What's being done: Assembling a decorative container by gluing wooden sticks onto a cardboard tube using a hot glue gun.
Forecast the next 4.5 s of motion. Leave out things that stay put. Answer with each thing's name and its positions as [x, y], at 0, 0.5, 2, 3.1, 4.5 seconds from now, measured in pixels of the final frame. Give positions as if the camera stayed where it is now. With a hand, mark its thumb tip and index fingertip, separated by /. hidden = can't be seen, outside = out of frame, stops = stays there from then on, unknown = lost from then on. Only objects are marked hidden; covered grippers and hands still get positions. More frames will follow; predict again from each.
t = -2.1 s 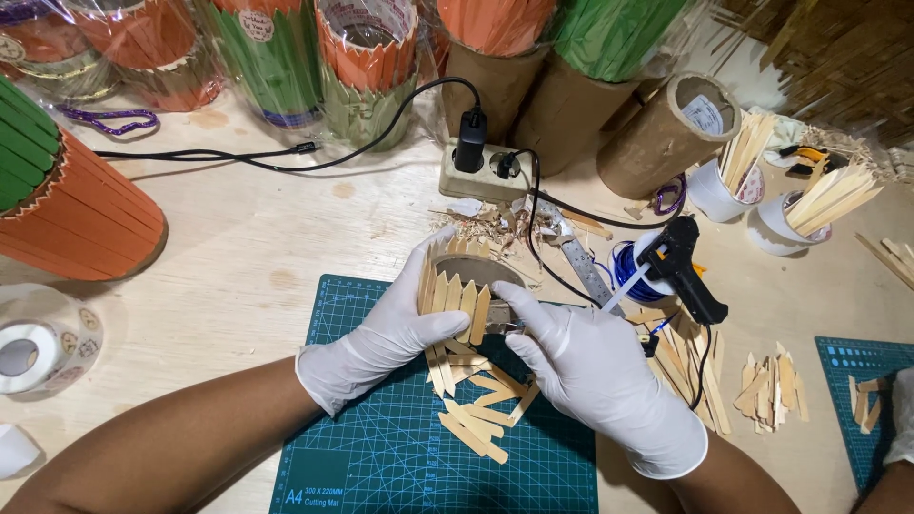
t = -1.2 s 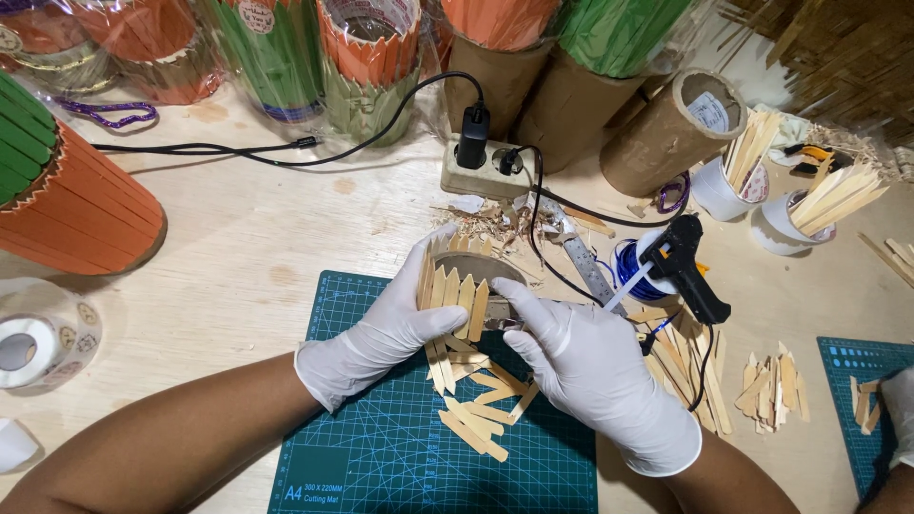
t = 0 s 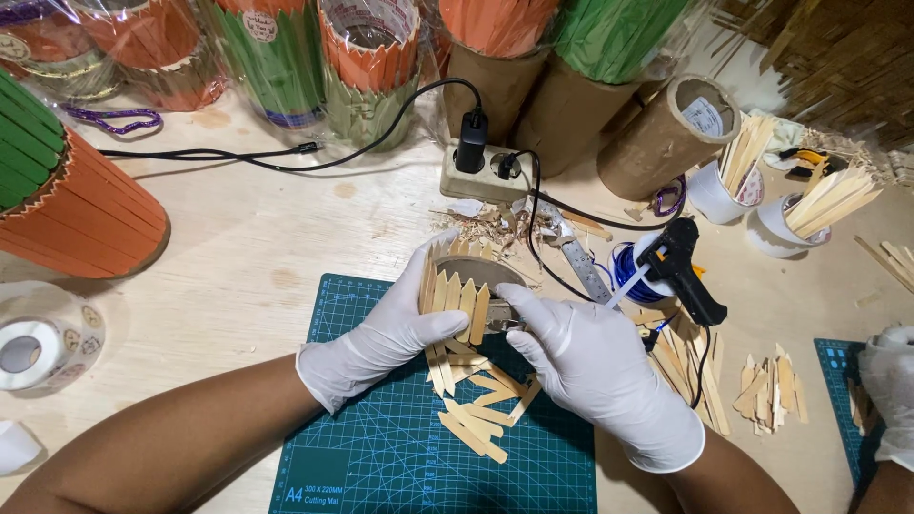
left hand: [463, 318]/[459, 236] [482, 338]/[464, 236] [463, 319]/[463, 234] stops

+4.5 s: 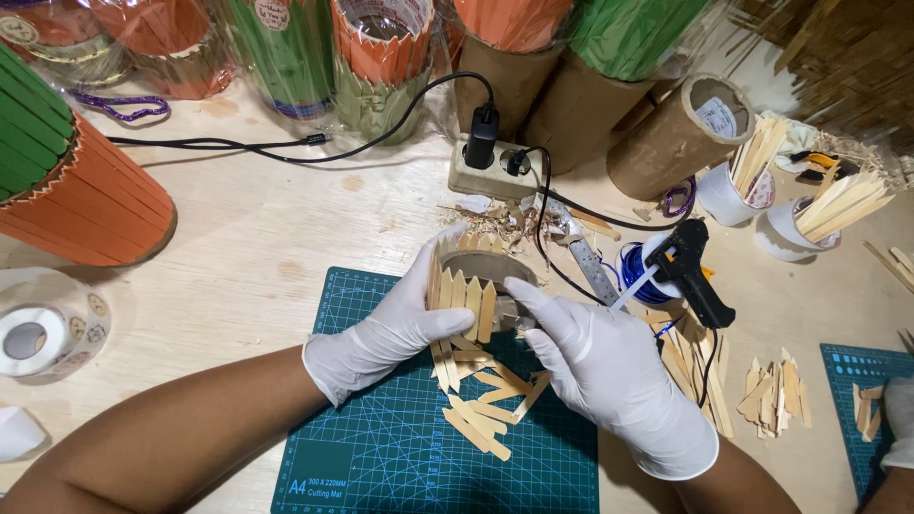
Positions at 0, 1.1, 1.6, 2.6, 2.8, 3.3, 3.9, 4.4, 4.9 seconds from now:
cardboard ring with pointed wooden sticks: [481, 287] [474, 276] [468, 264] [464, 261] [463, 260] [459, 256] [481, 289] [474, 272] [469, 265]
silver and pale yellow utility knife: [526, 330] [545, 332] [506, 328] hidden hidden hidden [529, 334] [527, 330] [501, 324]
left hand: [471, 315]/[467, 226] [468, 311]/[451, 213] [470, 319]/[438, 209] [470, 311]/[432, 210] [466, 311]/[431, 208] [452, 298]/[446, 211] [475, 324]/[468, 232] [465, 309]/[461, 226] [461, 315]/[445, 215]
right hand: [533, 334]/[516, 280] [536, 343]/[537, 282] [513, 335]/[494, 356] [510, 335]/[475, 302] [511, 338]/[477, 306] [536, 332]/[503, 328] [534, 347]/[540, 342] [538, 341]/[530, 344] [516, 336]/[490, 346]

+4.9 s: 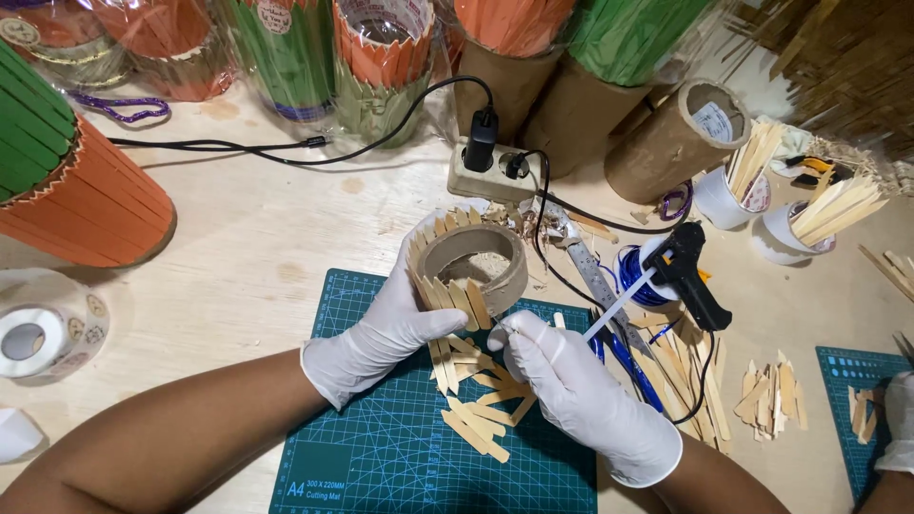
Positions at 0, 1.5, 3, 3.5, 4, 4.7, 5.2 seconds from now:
cardboard ring with pointed wooden sticks: [468, 267] [459, 257] [465, 265] [455, 260] [433, 233] [440, 241] [442, 237]
silver and pale yellow utility knife: [500, 326] hidden [480, 329] [482, 325] [467, 371] [497, 391] [497, 391]
black hot glue gun: [683, 270] [683, 270] [683, 270] [683, 270] [683, 270] [670, 267] [734, 104]
left hand: [461, 316]/[445, 217] [469, 317]/[423, 205] [477, 328]/[428, 207] [476, 325]/[418, 200] [455, 300]/[409, 199] stops
right hand: [515, 337]/[489, 348] [487, 330]/[473, 326] [509, 356]/[479, 331] [496, 346]/[456, 339] [494, 414]/[498, 355] [698, 306]/[705, 273] [760, 131]/[761, 116]

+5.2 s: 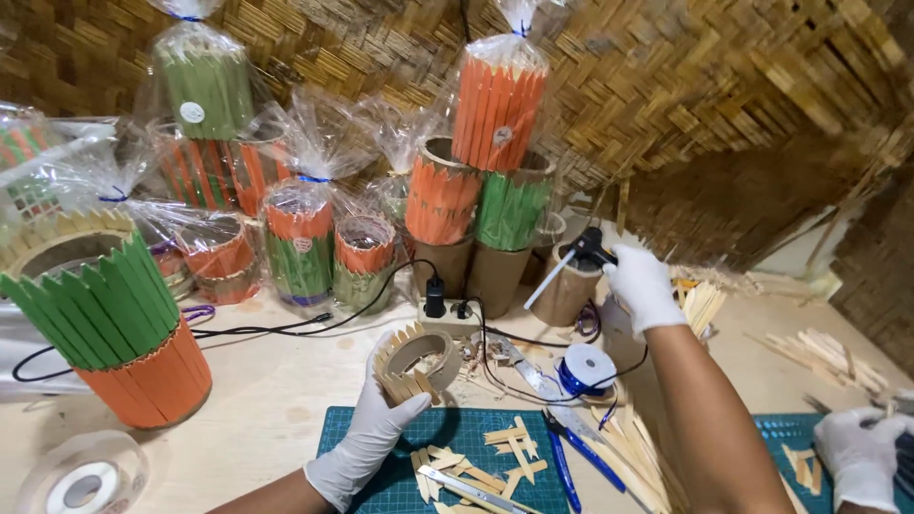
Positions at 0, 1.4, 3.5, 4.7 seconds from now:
cardboard ring with pointed wooden sticks: [417, 363] [431, 368] outside outside
white spool of blue ribbon: [587, 371] [668, 386] hidden hidden
right hand: [609, 265]/[609, 257] [662, 401]/[667, 364] outside outside

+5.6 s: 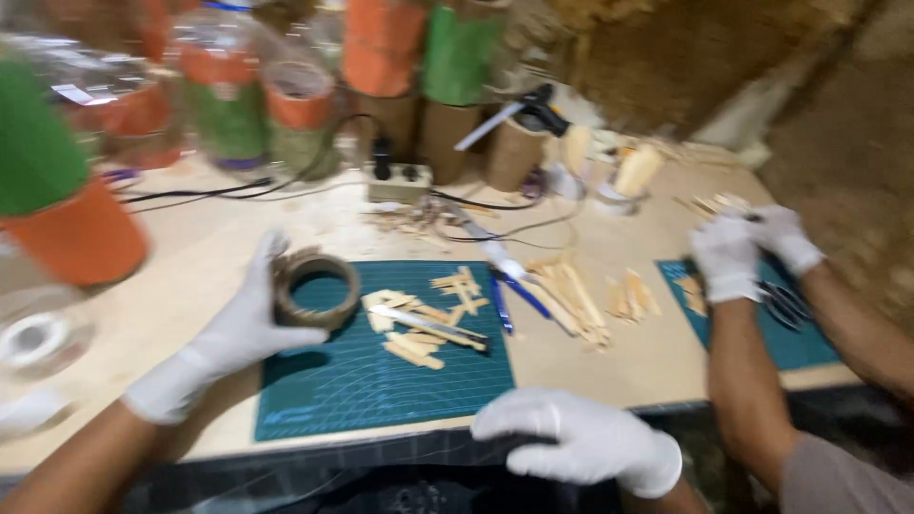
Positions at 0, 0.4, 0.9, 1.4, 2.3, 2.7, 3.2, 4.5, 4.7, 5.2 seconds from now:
cardboard ring with pointed wooden sticks: [316, 291] [243, 308] [314, 243] [326, 272] [293, 258] [293, 255] [276, 244] [319, 259] stops
silver and pale yellow utility knife: [431, 327] [431, 327] [431, 327] [431, 327] [431, 327] [431, 327] [431, 327] [373, 231] [360, 241] [348, 239]
left hand: [318, 339]/[270, 238] [263, 340]/[177, 244] [298, 255]/[259, 207] [321, 288]/[268, 218] [297, 271]/[251, 211] [298, 269]/[251, 207] [280, 255]/[237, 206] [306, 258]/[279, 209] [302, 257]/[280, 212] [306, 262]/[285, 214]
right hand: [508, 460]/[474, 432] [478, 278]/[462, 264] [363, 260]/[354, 223] [351, 267]/[342, 243] [509, 295]/[489, 279] [554, 265]/[545, 255] [578, 322]/[573, 309] [392, 275]/[380, 262] [393, 287]/[373, 255] [399, 284]/[362, 257]

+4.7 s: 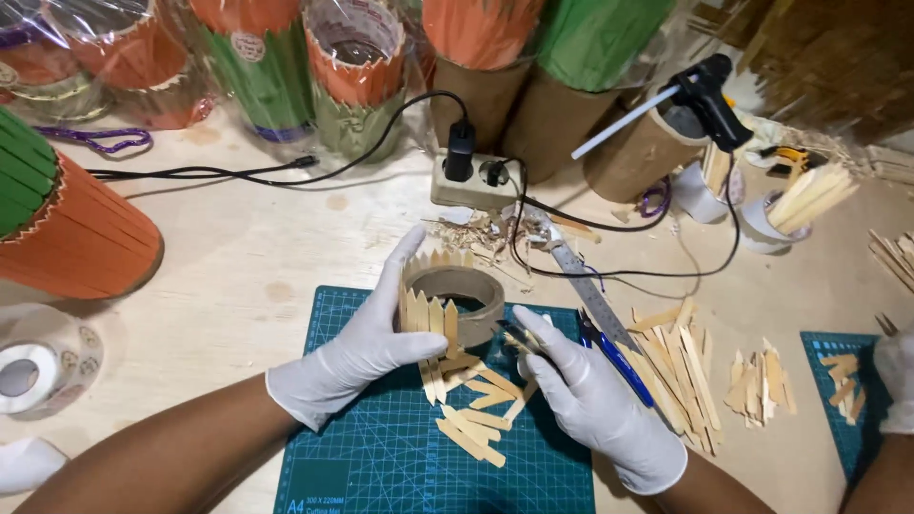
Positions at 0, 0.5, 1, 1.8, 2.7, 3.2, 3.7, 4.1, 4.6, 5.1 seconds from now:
silver and pale yellow utility knife: [531, 347] [517, 340] [516, 346] [519, 342] [515, 356] [511, 360] [509, 358] [519, 360] [518, 403] [524, 392]
left hand: [445, 340]/[422, 225] [447, 341]/[427, 230] [444, 341]/[427, 233] [452, 362]/[436, 237] [453, 348]/[429, 234] [454, 353]/[434, 236] [450, 350]/[435, 236] [442, 340]/[430, 232] [439, 347]/[406, 221] [442, 346]/[400, 219]
right hand: [535, 360]/[521, 308] [540, 350]/[510, 318] [542, 341]/[511, 319] [540, 340]/[522, 318] [530, 369]/[514, 345] [528, 370]/[509, 345] [525, 368]/[506, 345] [534, 367]/[516, 345] [514, 410]/[477, 377] [516, 406]/[477, 366]

